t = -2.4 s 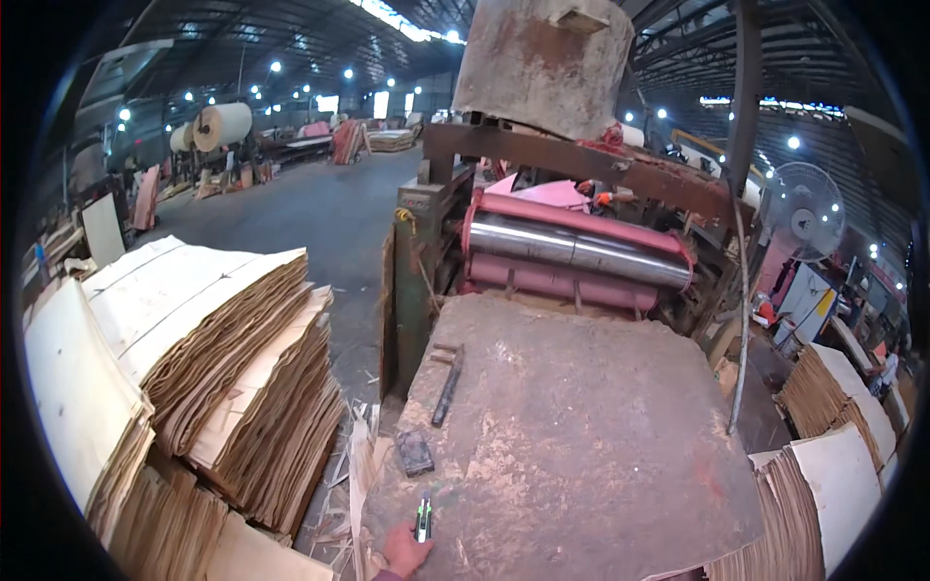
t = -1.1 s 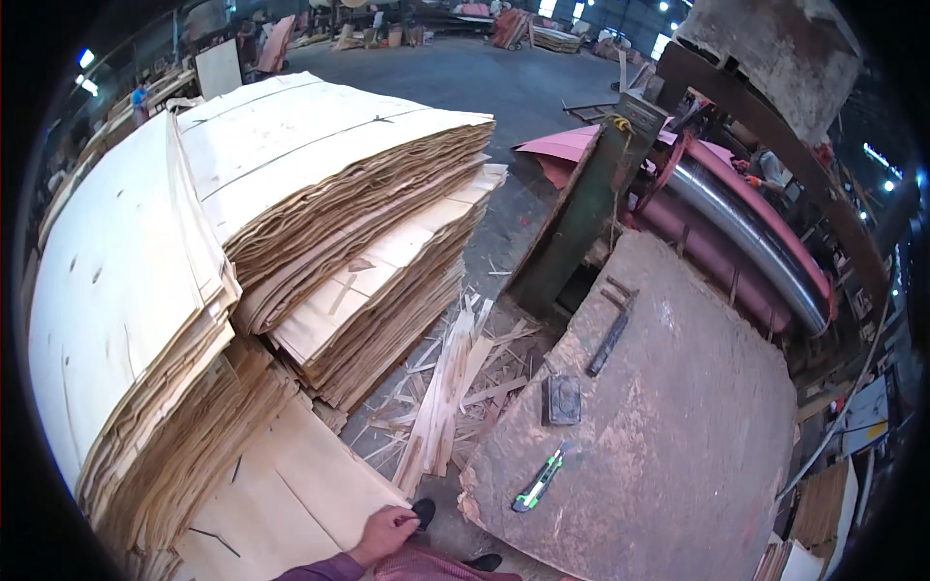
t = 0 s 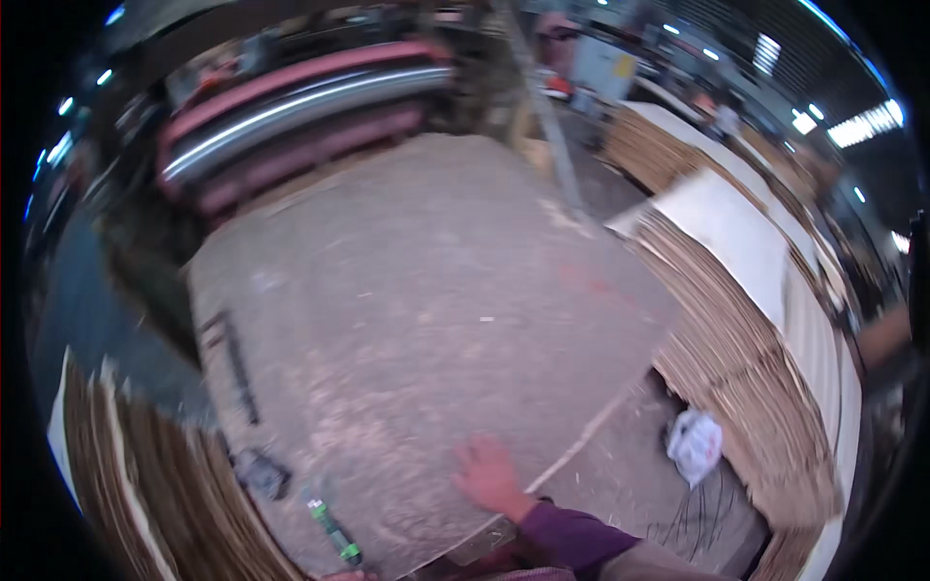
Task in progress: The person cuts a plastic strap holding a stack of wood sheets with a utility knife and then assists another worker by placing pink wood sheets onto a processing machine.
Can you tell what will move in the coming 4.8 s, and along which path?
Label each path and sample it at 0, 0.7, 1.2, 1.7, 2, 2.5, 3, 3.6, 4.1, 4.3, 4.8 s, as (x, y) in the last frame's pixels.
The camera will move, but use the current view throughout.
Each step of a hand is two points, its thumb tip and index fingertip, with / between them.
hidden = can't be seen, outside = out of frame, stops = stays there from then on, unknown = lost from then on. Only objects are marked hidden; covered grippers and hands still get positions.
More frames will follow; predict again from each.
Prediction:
long grey metal pole: (541, 105) (541, 105) (541, 105) (541, 105) (541, 105) (541, 105) (518, 73) (555, 95) (555, 76) (556, 75) (537, 57)
left hand: (364, 577)/outside (447, 473)/(413, 466) (516, 361)/(490, 362) (612, 334)/(588, 345) (622, 342)/(603, 361) (581, 204)/(558, 212) (534, 108)/(533, 112) (535, 83)/(537, 89) (559, 98)/(561, 101) (562, 96)/(563, 100) (552, 94)/(552, 101)
right hand: (459, 476)/(464, 444) (670, 418)/(665, 418) (738, 307)/(735, 311) (704, 251)/(702, 246) (668, 224)/(665, 215) (662, 231)/(658, 231) (588, 209)/(584, 211) (572, 156)/(561, 157) (580, 168)/(571, 170) (578, 172)/(573, 175) (583, 182)/(578, 184)

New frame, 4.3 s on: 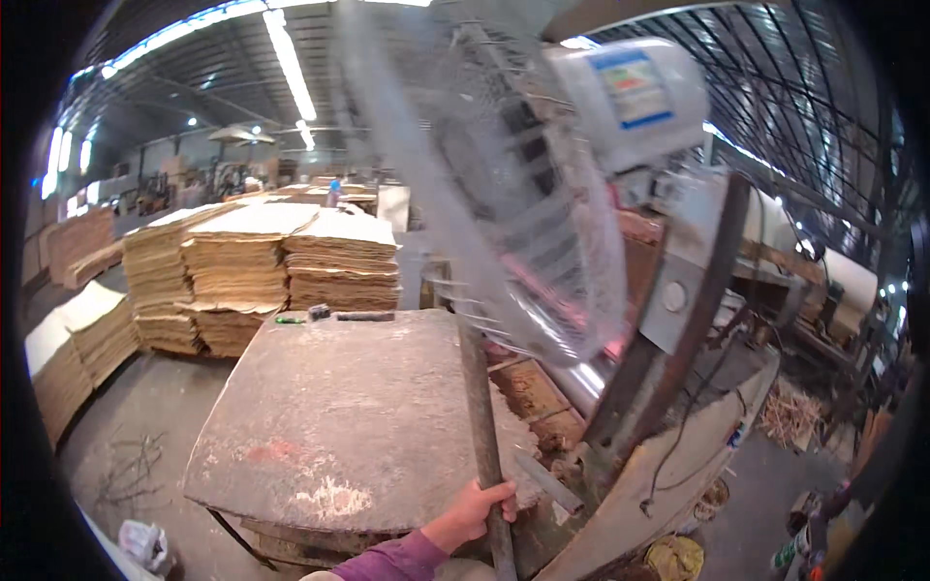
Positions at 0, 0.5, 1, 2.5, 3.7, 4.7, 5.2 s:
long grey metal pole: (480, 407) (444, 329) (484, 323) hidden hidden (340, 297) (340, 297)
left hand: (512, 484)/(506, 491) (469, 431)/(463, 437) (475, 360)/(472, 353) (215, 449)/(203, 445) (169, 462)/(172, 462) (223, 346)/(229, 355) (232, 338)/(240, 342)
right hand: outside outside outside/(460, 580) (290, 467)/(296, 467) (252, 458)/(273, 456) (283, 344)/(294, 348) (297, 342)/(306, 347)

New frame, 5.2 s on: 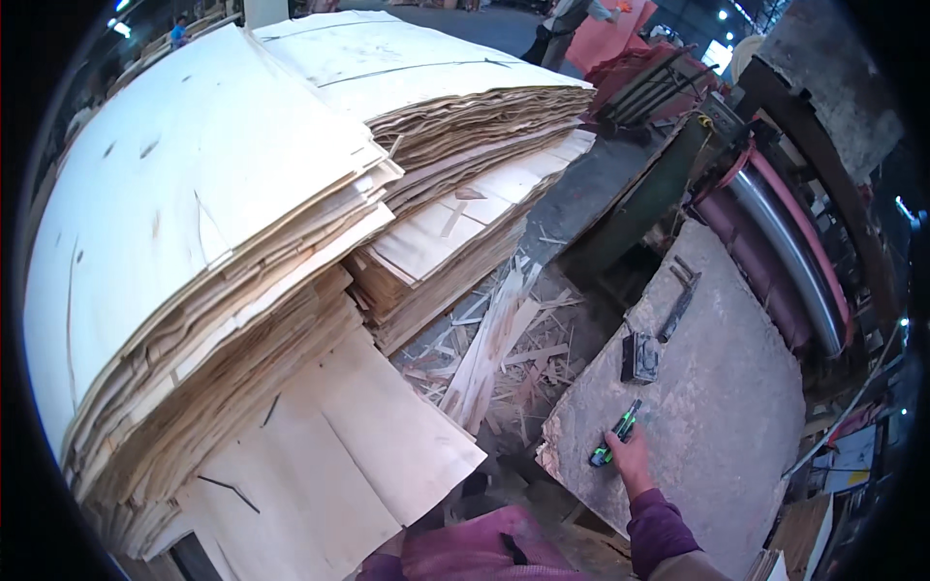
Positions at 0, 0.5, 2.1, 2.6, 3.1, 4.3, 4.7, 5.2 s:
green and black utility knife: (616, 433) (585, 418) (541, 55) (531, 61) (536, 62) (539, 78) (557, 77) (529, 66)
knotted black plastic strap: (421, 65) (421, 65) (421, 65) (421, 65) (421, 65) (454, 89) (440, 93) (373, 80)
left hand: (354, 503)/(368, 488) (318, 488)/(327, 472) (407, 119)/(389, 129) unknown
right hand: (612, 433)/(630, 423) (583, 446)/(590, 425) (541, 72)/(544, 63) (534, 77)/(540, 70) (538, 72)/(537, 71) (543, 86)/(534, 83) (562, 93)/(554, 90) (532, 78)/(526, 69)

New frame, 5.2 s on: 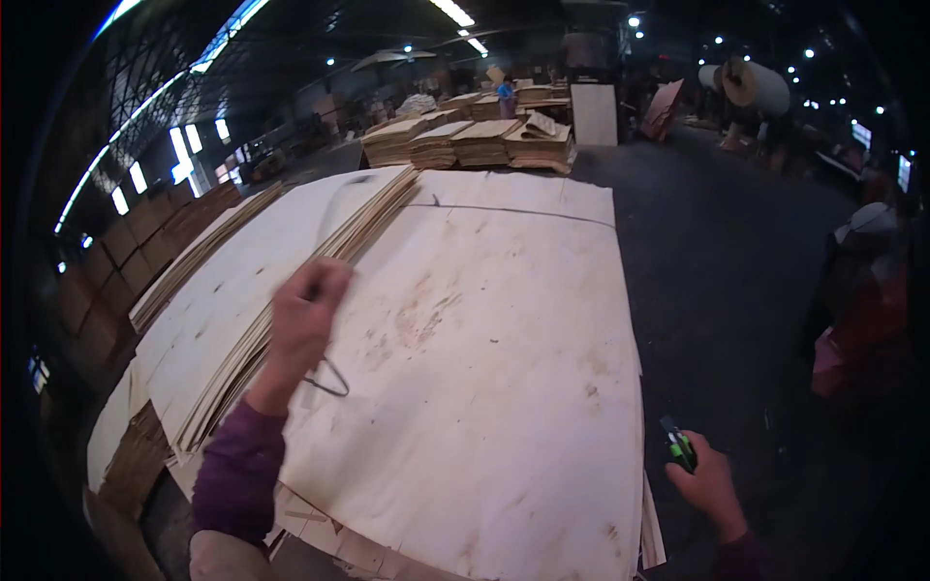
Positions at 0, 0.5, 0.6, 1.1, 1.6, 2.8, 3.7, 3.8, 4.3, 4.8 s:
green and black utility knife: (679, 446) (627, 459) (633, 455) (700, 379) (660, 335) (630, 234) (623, 242) (615, 250) (664, 194) (557, 297)
knotted black plastic strap: (328, 381) (340, 411) (395, 411) (455, 435) (481, 360) stops
left hand: (347, 281)/(349, 286) (490, 392)/(498, 405) (549, 409)/(554, 421) (672, 451)/(665, 447) (693, 470)/(692, 456) (682, 463)/(687, 469) (679, 466)/(682, 466) (678, 463)/(683, 468) (676, 457)/(679, 459) (676, 489)/(674, 489)
right hand: (672, 468)/(686, 437) (616, 473)/(626, 466) (627, 465)/(631, 464) (694, 383)/(695, 380) (657, 341)/(659, 332) (625, 243)/(636, 233) (621, 249)/(625, 234) (620, 262)/(614, 249) (661, 204)/(670, 188) (563, 319)/(561, 308)

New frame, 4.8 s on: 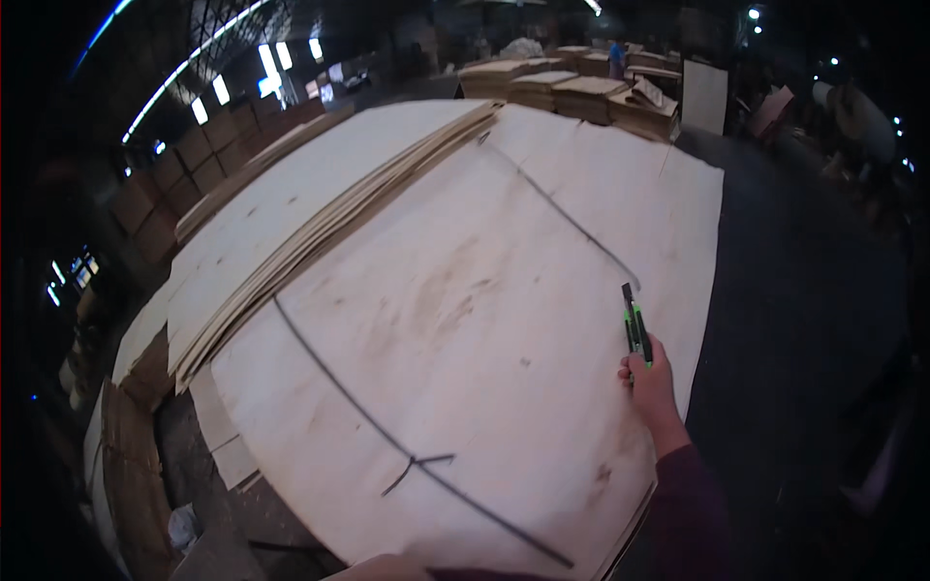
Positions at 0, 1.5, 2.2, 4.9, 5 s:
green and black utility knife: (636, 327) (643, 374) (640, 565) outside hidden
left hand: outside (262, 333)/(274, 326) (402, 327)/(404, 314) (499, 317)/(520, 309) (523, 327)/(540, 320)
right hand: (632, 364)/(637, 343) (645, 404)/(652, 384) (611, 563)/(629, 567) outside unknown

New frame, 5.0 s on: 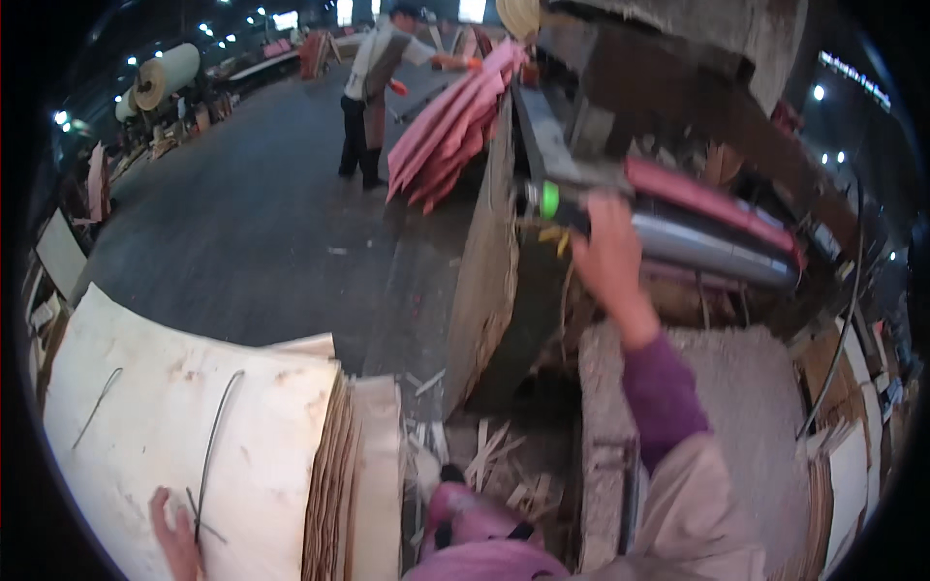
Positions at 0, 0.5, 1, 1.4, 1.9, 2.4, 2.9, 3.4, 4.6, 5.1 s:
green and black utility knife: (557, 205) (543, 174) (545, 187) (544, 194) (546, 191) (554, 195) (557, 198) (559, 196) (556, 206) (558, 203)
left hand: (178, 521)/(167, 502) (177, 513)/(171, 498) (186, 520)/(179, 505) (192, 526)/(183, 512) (190, 524)/(182, 511) (195, 535)/(186, 520) (192, 532)/(187, 520) (197, 537)/(190, 523) (184, 526)/(183, 520) (182, 527)/(182, 519)
right hand: (573, 235)/(579, 208) (567, 197)/(578, 182) (568, 209)/(577, 192) (571, 219)/(576, 196) (570, 217)/(576, 196) (573, 217)/(578, 200) (576, 217)/(579, 201) (574, 216)/(580, 200) (579, 225)/(579, 206) (578, 222)/(581, 206)

